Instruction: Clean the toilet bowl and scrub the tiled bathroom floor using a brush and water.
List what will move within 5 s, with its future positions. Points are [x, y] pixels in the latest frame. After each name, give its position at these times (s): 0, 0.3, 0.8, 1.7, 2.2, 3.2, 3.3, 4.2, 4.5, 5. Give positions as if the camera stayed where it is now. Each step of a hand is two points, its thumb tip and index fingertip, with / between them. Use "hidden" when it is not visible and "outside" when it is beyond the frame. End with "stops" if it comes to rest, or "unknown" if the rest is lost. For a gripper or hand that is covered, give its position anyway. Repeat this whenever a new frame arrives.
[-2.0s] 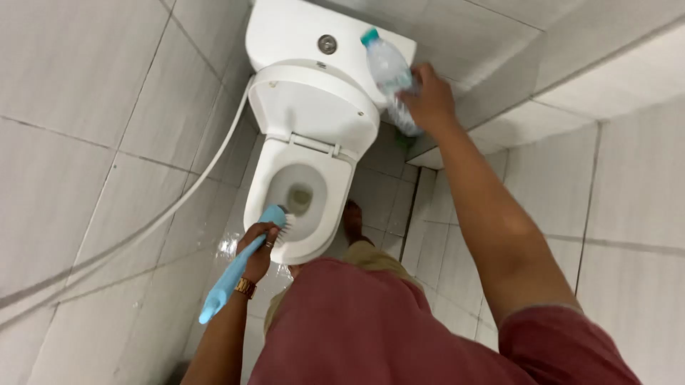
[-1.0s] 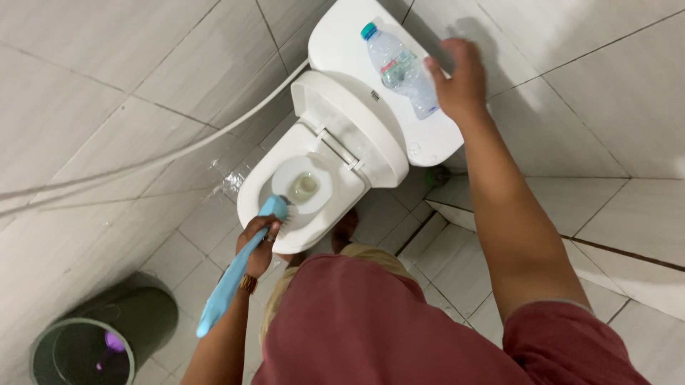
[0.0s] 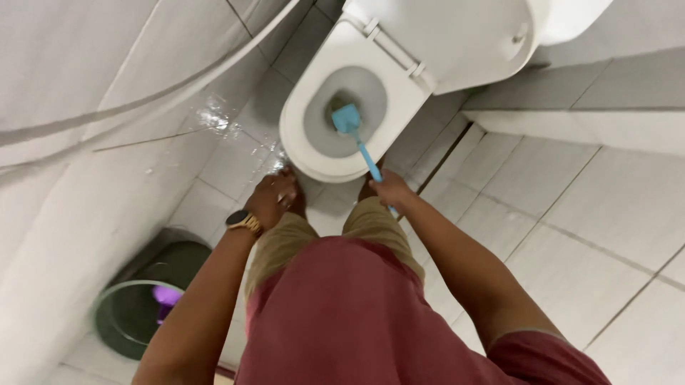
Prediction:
blue toilet brush: [365, 155] [344, 140] [345, 131] [335, 146] [341, 168] [364, 165] [380, 145] [373, 154] [318, 165] [327, 157]
left hand: [293, 195]/[293, 183] [254, 215]/[255, 201] [259, 218]/[261, 205] [263, 213]/[265, 202] [268, 214]/[270, 201] [264, 213]/[267, 200] [266, 208]/[270, 194] [285, 191]/[290, 180] [284, 191]/[286, 179] [282, 199]/[286, 188]
right hand: [369, 181]/[374, 182] [350, 168]/[358, 163] [339, 162]/[346, 155] [338, 183]/[347, 167] [349, 204]/[353, 184] [380, 197]/[384, 180] [388, 186]/[396, 168] [379, 195]/[390, 179] [324, 202]/[333, 184] [328, 197]/[337, 181]

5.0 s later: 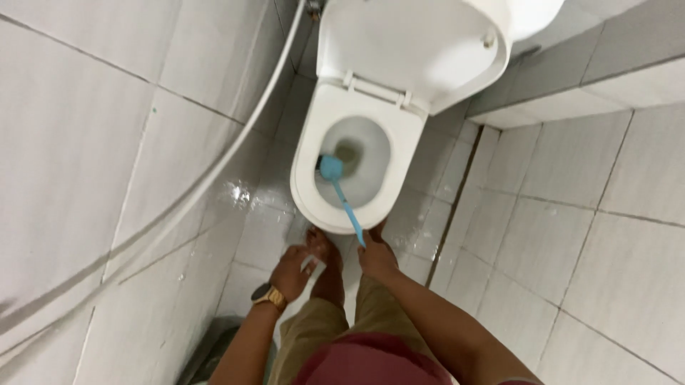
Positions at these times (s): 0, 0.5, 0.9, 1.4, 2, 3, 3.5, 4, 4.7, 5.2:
blue toilet brush: [347, 207] [339, 204] [333, 210] [337, 206] [379, 196] [384, 238] [367, 230] [349, 157] [420, 184] [399, 220]
left hand: [313, 263]/[314, 251] [313, 264]/[315, 250] [309, 263]/[310, 251] [311, 259]/[310, 248] [307, 265]/[308, 255] [311, 265]/[313, 253] [303, 268]/[304, 256] [305, 269]/[306, 257] [305, 266]/[306, 254] [304, 273]/[305, 263]
right hand: [360, 247]/[364, 227] [349, 244]/[356, 225] [339, 252]/[348, 231] [345, 248]/[353, 224] [396, 244]/[398, 217] [411, 278]/[413, 256] [395, 283]/[400, 255] [368, 215]/[375, 188] [434, 242]/[444, 220] [429, 269]/[431, 244]

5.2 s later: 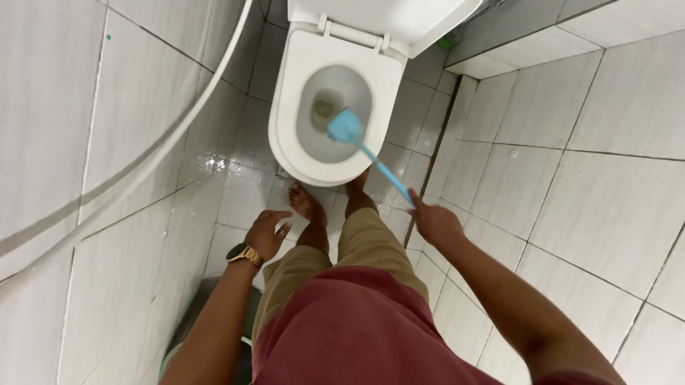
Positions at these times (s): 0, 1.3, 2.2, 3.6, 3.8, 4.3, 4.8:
blue toilet brush: [380, 167] [369, 136] [362, 158] [364, 132] [372, 166] [345, 159] [347, 160]
left hand: [289, 224]/[290, 214] [293, 218]/[293, 208] [300, 177]/[300, 172] [294, 217]/[294, 206] [302, 217]/[300, 206] [336, 186]/[332, 186] [342, 193]/[343, 188]
right hand: [410, 212]/[412, 189] [393, 168]/[388, 146] [391, 192]/[383, 168] [385, 174]/[382, 152] [391, 200]/[402, 190] [347, 193]/[343, 212] [349, 195]/[346, 213]

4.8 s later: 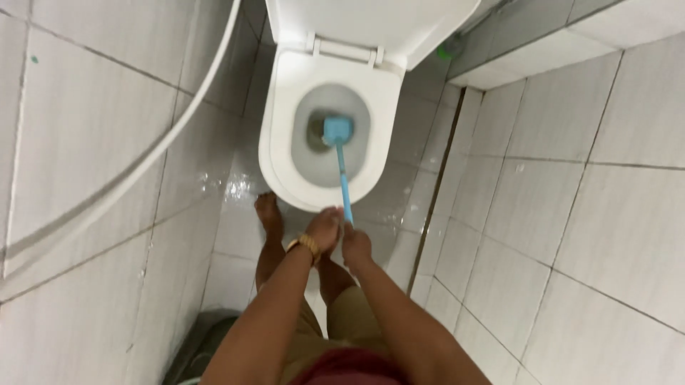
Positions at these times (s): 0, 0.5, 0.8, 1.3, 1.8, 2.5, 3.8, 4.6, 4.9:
blue toilet brush: [344, 180] [321, 173] [355, 169] [363, 184] [335, 192] [370, 186] [377, 154] [340, 153] [365, 193]
left hand: [339, 216]/[341, 211] [313, 201]/[302, 193] [297, 200]/[287, 189] [291, 198]/[282, 190] stops
right hand: [347, 218]/[344, 238] [336, 210]/[338, 229] [370, 199]/[375, 224] [386, 218]/[396, 230] [361, 226]/[372, 242] [389, 216]/[403, 235] [395, 192]/[405, 215] [359, 186]/[369, 190] [394, 223]/[408, 224]

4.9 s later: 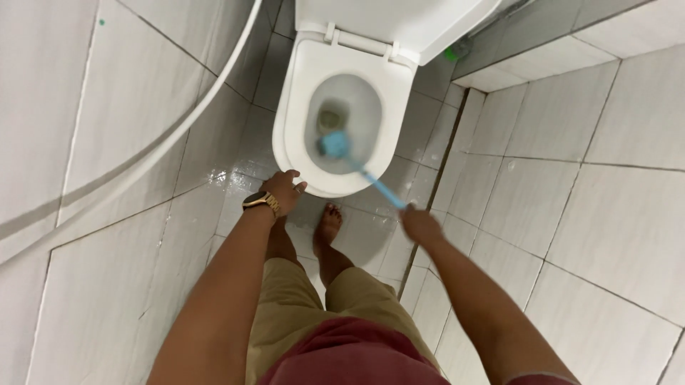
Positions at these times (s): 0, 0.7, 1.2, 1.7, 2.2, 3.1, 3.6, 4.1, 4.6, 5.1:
blue toilet brush: [372, 181] [356, 175] [334, 181] [329, 181] [333, 181] [342, 171] [362, 174] [378, 160] [356, 138] [343, 146]
left hand: [303, 184]/[295, 174] [303, 188]/[295, 178] [299, 191]/[293, 181] [297, 191]/[291, 182] [298, 190]/[292, 180] [293, 194]/[288, 188] [297, 191]/[295, 183] [304, 195]/[298, 184] [298, 192]/[294, 184] [290, 197]/[285, 182]
right hand: [399, 210]/[411, 212] [373, 212]/[377, 211] [355, 218]/[361, 226] [346, 215]/[351, 221] [359, 230]/[356, 224] [370, 201]/[373, 195] [382, 212]/[386, 194] [402, 198]/[406, 181] [372, 176]/[378, 170] [364, 176]/[367, 183]

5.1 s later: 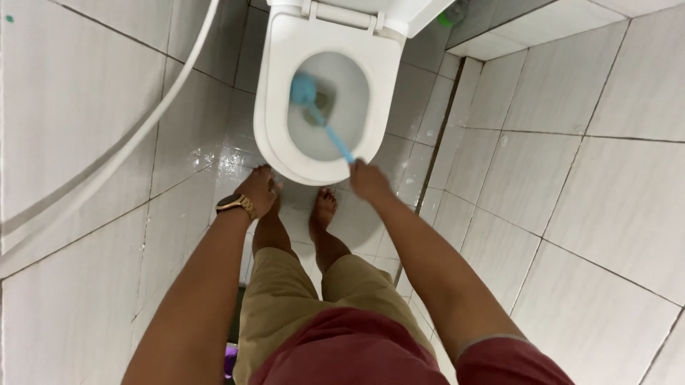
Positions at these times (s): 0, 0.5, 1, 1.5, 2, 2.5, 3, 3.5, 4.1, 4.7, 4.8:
blue toilet brush: [329, 132] [325, 164] [358, 171] [362, 136] [341, 114] [319, 147] [332, 177] [365, 151] [353, 130] [348, 119] [360, 153]
left hand: [275, 189]/[269, 173] [278, 182]/[271, 170] [275, 189]/[277, 171] [279, 181]/[278, 174] [274, 184]/[272, 181] [271, 182]/[268, 175] [273, 182]/[270, 177] [274, 184]/[272, 175] [293, 181]/[288, 171] stops
right hand: [352, 163]/[356, 169] [356, 201]/[361, 196] [380, 206]/[389, 196] [381, 178]/[388, 188] [359, 152]/[364, 170] [339, 187]/[348, 197] [351, 210]/[355, 234] [380, 194]/[389, 208] [369, 176]/[375, 192] [362, 164]/[366, 187] [368, 194]/[374, 205]

